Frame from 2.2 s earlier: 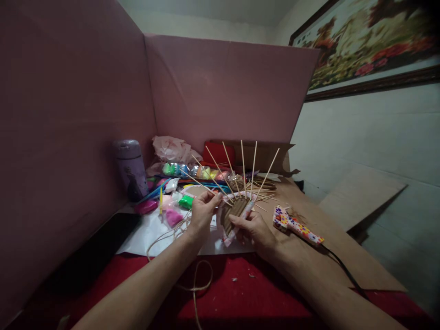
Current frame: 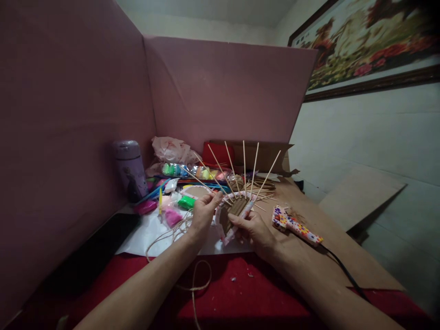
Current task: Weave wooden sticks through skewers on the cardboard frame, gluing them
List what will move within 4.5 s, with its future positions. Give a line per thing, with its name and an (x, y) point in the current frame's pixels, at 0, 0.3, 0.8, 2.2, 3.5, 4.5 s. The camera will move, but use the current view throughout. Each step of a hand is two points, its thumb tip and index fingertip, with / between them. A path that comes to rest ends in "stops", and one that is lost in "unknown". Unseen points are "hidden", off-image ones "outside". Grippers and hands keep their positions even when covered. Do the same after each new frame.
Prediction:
floral-patterned hot glue gun: (294, 225) (294, 225) (294, 225) (268, 207) (264, 203) (264, 201)
left hand: (224, 193)/(225, 201) (229, 198)/(227, 205) (233, 203)/(230, 204) (241, 207)/(236, 199) stops
right hand: (229, 215)/(233, 223) (229, 215)/(233, 223) (230, 213)/(233, 220) (259, 225)/(276, 232) (253, 218)/(270, 227) (254, 215)/(272, 228)

